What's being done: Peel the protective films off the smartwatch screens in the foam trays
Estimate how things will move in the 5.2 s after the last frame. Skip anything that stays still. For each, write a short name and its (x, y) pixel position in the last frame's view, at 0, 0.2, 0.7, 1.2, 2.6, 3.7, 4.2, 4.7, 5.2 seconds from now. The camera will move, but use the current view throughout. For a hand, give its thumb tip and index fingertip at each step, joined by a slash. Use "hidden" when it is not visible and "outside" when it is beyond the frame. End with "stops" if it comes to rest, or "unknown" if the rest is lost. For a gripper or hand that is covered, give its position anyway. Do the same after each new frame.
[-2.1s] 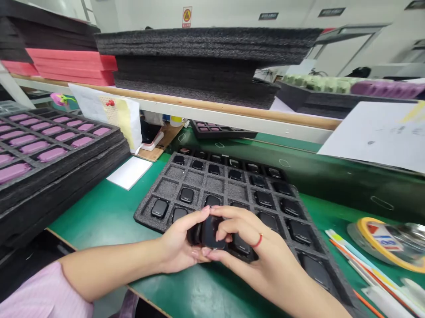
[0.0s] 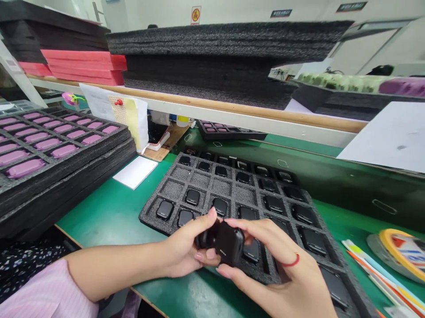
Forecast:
black smartwatch: (229, 243) (225, 243) (254, 182) (247, 194) stops
black smartwatch: (211, 237) (207, 239) (210, 238) (219, 239) (225, 239) (225, 242) (234, 177) (220, 185) (220, 185)
black smartwatch: (202, 238) (200, 241) (200, 241) (203, 238) (203, 240) (203, 240) (208, 247) (222, 240) (220, 233)
left hand: (223, 211)/(228, 243) (221, 208)/(230, 247) (222, 217)/(225, 233) (219, 213)/(230, 239) (220, 210)/(245, 232) (219, 207)/(231, 243) (216, 202)/(221, 251) (221, 208)/(238, 239) (216, 200)/(232, 234)
right hand: (220, 255)/(225, 223) (221, 255)/(227, 224) (250, 187)/(251, 176) (214, 256)/(221, 235) (277, 211)/(279, 201) (221, 254)/(226, 222) (228, 184)/(231, 172) (224, 241)/(232, 218) (218, 247)/(225, 243)

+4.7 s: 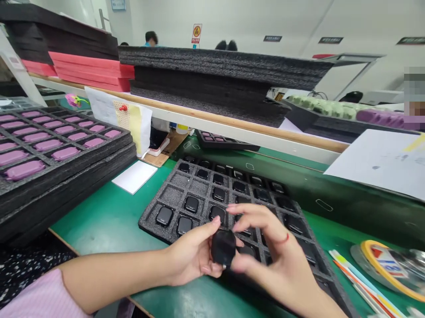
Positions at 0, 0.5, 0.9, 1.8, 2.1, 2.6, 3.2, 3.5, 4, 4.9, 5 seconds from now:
black smartwatch: (223, 247) (222, 240) (225, 243) (226, 244) (227, 255) (226, 235) (201, 186) stops
stack of black smartwatches: hidden hidden hidden hidden hidden hidden hidden (217, 176) (238, 182) (285, 197) (285, 197)
left hand: (223, 216)/(238, 247) (218, 208)/(233, 242) (219, 209)/(240, 244) (219, 210)/(234, 251) (224, 220)/(233, 250) (217, 208)/(226, 240) (236, 234)/(226, 254) (240, 243)/(226, 258) (244, 258)/(228, 267) (245, 262)/(225, 268) (246, 262)/(225, 268)
right hand: (227, 248)/(233, 226) (220, 255)/(227, 250) (262, 220)/(263, 230) unknown

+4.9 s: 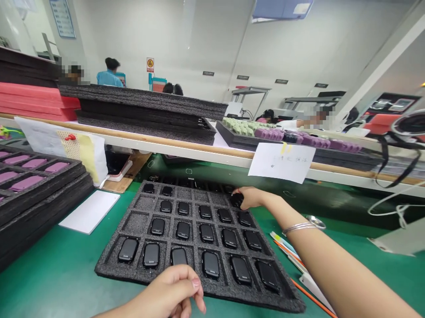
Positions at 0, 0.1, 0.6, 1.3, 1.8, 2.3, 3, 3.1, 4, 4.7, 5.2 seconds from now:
stack of black smartwatches: (237, 200) (237, 200) (218, 197) (189, 256) (195, 264) (196, 263) (197, 264) (198, 265) (188, 276) (188, 277) (191, 268)
left hand: (206, 276)/(195, 289) (207, 276)/(195, 289) (195, 257)/(200, 275) (182, 241)/(197, 247) (178, 235)/(196, 254) (209, 288)/(206, 260) (206, 294)/(205, 261) (206, 295)/(205, 262) (207, 311)/(205, 257) (206, 300)/(208, 261) (206, 317)/(189, 219)
right hand: (235, 200)/(234, 195) (234, 202)/(234, 197) (210, 207)/(211, 192) (179, 266)/(186, 212) (187, 272)/(192, 214) (184, 286)/(195, 210) (182, 288)/(198, 210) (182, 288)/(199, 210) (174, 309)/(174, 233) (185, 304)/(177, 230) (172, 284)/(193, 210)

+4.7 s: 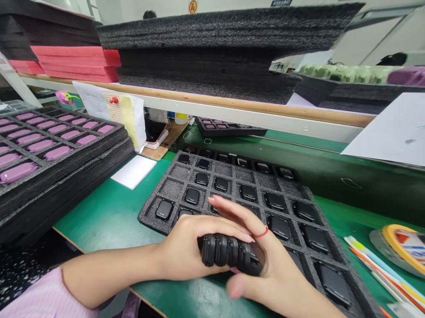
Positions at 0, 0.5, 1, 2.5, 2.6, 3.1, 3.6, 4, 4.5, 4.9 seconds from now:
stack of black smartwatches: (228, 252) (232, 244) (233, 243) (234, 239) (234, 239) (234, 243) (227, 241) (224, 244) (227, 256) (227, 260)
left hand: (248, 280)/(256, 244) (245, 295)/(233, 193) (256, 283)/(250, 240) (250, 284)/(240, 231) (245, 271)/(239, 229) (241, 254)/(241, 224) (239, 252)/(236, 225) (250, 274)/(242, 234) (243, 284)/(251, 241) (244, 285)/(252, 246)
right hand: (224, 277)/(216, 202) (207, 251)/(241, 184) (214, 254)/(243, 186) (212, 249)/(237, 184) (213, 249)/(238, 184) (215, 245)/(241, 190) (214, 243)/(237, 192) (212, 253)/(233, 206) (272, 220)/(245, 188) (257, 212)/(219, 197)

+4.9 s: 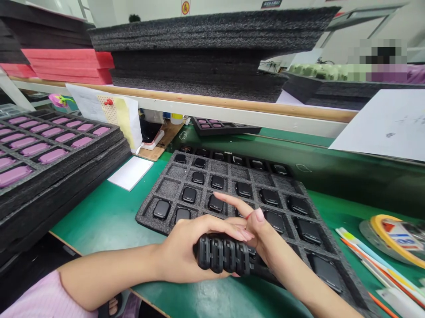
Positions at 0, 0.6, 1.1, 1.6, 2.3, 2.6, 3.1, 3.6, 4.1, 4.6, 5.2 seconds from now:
stack of black smartwatches: (223, 254) (223, 251) (225, 245) (229, 242) (217, 239) (221, 252) (211, 234) (212, 241) (211, 243) (207, 238) (200, 242)
black smartwatch: hidden hidden hidden hidden hidden hidden (228, 235) (229, 245) (227, 248) (225, 241) (225, 244)
clear protective film: hidden hidden hidden hidden hidden hidden hidden (237, 194) (251, 208) (226, 231) hidden
left hand: (240, 278)/(246, 240) (242, 291)/(246, 238) (239, 286)/(237, 212) (258, 289)/(244, 240) (245, 275)/(230, 221) (248, 281)/(245, 238) (219, 222)/(237, 221) (211, 225)/(241, 231) (208, 228)/(239, 229) (213, 231)/(233, 227) (207, 223)/(238, 247)
right hand: (250, 208)/(215, 195) (205, 269)/(219, 190) (202, 256)/(230, 184) (215, 260)/(234, 191) (211, 277)/(224, 205) (285, 227)/(263, 197) (228, 245)/(236, 219) (240, 253)/(245, 214) (260, 246)/(265, 217) (223, 265)/(216, 233) (221, 247)/(222, 214)

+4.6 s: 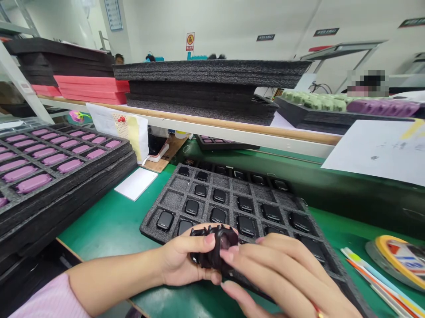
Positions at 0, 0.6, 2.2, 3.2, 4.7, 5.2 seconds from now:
black smartwatch: (226, 246) (226, 250) (282, 200) stops
black smartwatch: hidden hidden (219, 247) (215, 246) (257, 193) (257, 193)
clear protective film: hidden hidden hidden hidden (218, 241) (253, 228)
left hand: (216, 239)/(234, 239) (210, 232)/(239, 257) (215, 216)/(233, 244) (216, 220)/(230, 243) (216, 215)/(228, 243) (212, 214)/(239, 243)
right hand: (225, 274)/(218, 241) (223, 257)/(224, 224) (249, 225)/(249, 234) unknown

